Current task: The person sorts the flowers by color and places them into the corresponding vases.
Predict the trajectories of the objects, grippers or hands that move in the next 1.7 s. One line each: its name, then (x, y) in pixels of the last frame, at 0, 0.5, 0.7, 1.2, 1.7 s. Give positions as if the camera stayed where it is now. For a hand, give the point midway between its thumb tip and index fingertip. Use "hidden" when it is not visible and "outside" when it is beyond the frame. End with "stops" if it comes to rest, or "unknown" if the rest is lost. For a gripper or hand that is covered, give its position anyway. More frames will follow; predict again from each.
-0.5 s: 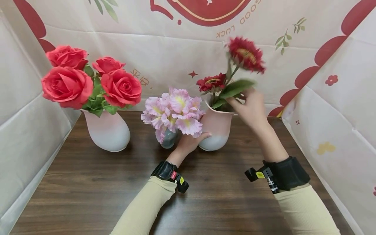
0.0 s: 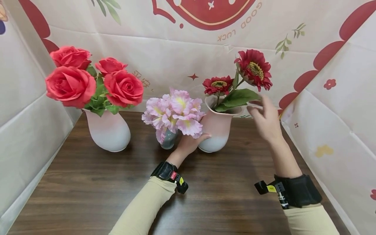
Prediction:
dark red gerbera flower with leafy stem: (247, 77) (256, 80) (253, 82) (241, 98) hidden
right hand: (255, 98) (254, 84) (252, 85) (244, 98) unknown

